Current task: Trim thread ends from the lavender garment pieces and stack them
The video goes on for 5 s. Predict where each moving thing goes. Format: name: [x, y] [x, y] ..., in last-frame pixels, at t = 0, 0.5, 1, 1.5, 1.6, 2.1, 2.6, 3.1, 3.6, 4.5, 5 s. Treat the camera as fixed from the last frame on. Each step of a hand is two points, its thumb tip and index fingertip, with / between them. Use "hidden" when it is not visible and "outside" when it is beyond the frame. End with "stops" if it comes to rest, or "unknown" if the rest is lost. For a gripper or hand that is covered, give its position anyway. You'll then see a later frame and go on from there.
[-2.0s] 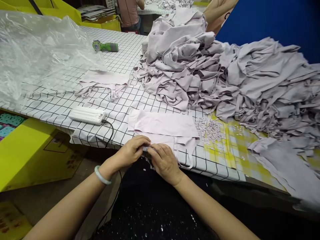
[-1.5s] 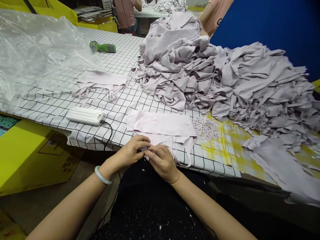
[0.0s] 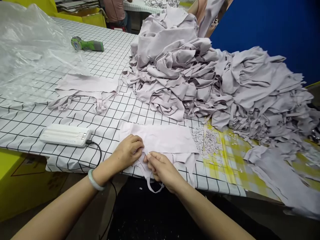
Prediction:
lavender garment with straps: [159, 146] [158, 143] [158, 142] [158, 142] [156, 143] [159, 145] [161, 145] [168, 145] [200, 150] [111, 65] [85, 88]
left hand: [141, 146]/[144, 148] [143, 144]/[145, 147] [143, 144]/[147, 147] [135, 136]/[139, 134] [126, 126]/[129, 123] [133, 124]/[133, 122] [135, 125]/[134, 123] [144, 133]/[138, 127] [116, 128]/[109, 125] [73, 106]/[82, 105] [52, 69]/[45, 72]
right hand: [146, 154]/[145, 162] [145, 150]/[145, 157] [146, 149]/[145, 152] [157, 154]/[154, 161] [177, 147]/[175, 149] [188, 133]/[190, 135] [192, 134]/[192, 136] [195, 131]/[196, 132] [255, 107]/[257, 92] unknown

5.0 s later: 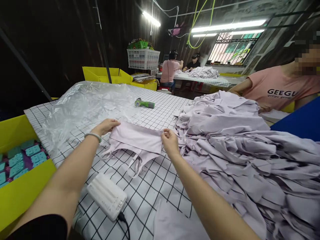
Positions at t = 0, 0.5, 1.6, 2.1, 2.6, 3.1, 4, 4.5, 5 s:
lavender garment with straps: [173, 223] [173, 223] [173, 223] [173, 223] [173, 223] outside outside outside outside
left hand: [123, 126]/[118, 126] [129, 127]/[128, 124] [110, 149]/[109, 148] [147, 148]/[148, 140] [164, 159]/[162, 146] outside outside outside outside
right hand: [161, 135]/[161, 133] [159, 138]/[158, 131] [135, 139]/[135, 133] [135, 174]/[135, 176] outside outside outside outside outside

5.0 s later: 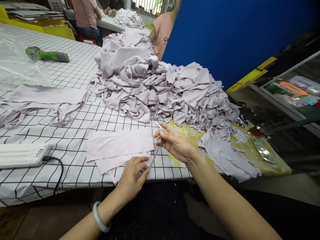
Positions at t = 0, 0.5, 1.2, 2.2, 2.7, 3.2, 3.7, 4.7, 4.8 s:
left hand: [147, 169]/[148, 172] [138, 161]/[142, 160] [138, 161]/[138, 164] [137, 143]/[139, 147] [137, 143]/[139, 148] [137, 143]/[139, 146] stops
right hand: [160, 133]/[157, 125] [156, 139]/[152, 140] [143, 163]/[139, 167] [142, 144]/[140, 150] [141, 140]/[140, 146] stops

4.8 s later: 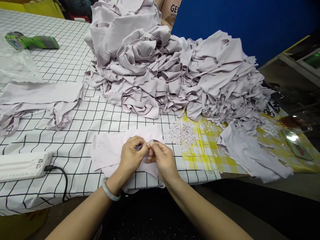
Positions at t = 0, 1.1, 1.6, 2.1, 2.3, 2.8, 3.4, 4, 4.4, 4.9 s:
lavender garment with straps: [127, 152] [131, 159] [131, 162] [134, 155] [130, 162] [132, 168] [131, 167] [127, 165] [125, 168] [128, 165]
left hand: [146, 144]/[148, 148] [100, 180]/[107, 173] [101, 183]/[96, 166] [112, 174]/[94, 151] [86, 193]/[85, 188] outside [108, 200]/[115, 194] [106, 197]/[114, 195] [93, 187]/[101, 176] [113, 194]/[118, 195]
right hand: [151, 142]/[148, 148] [147, 213]/[142, 201] [122, 228]/[127, 228] [168, 142]/[169, 145] [141, 170]/[136, 168] [112, 200]/[93, 191] [104, 194]/[101, 193] [114, 130]/[117, 132] [98, 173]/[92, 162] [121, 198]/[124, 201]

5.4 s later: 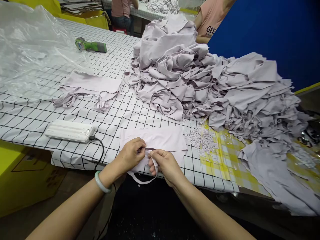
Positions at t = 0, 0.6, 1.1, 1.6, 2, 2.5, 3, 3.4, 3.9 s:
lavender garment with straps: [154, 146] [151, 144] [154, 138] [156, 140] [155, 142] [152, 147] [112, 124] [64, 86] [92, 88]
right hand: [149, 152]/[149, 157] [148, 147]/[147, 150] [147, 143]/[149, 145] [148, 146]/[151, 150] [147, 152]/[147, 159] [177, 130]/[180, 133] [177, 92]/[171, 89] [100, 67]/[105, 76] [118, 85]/[114, 77]

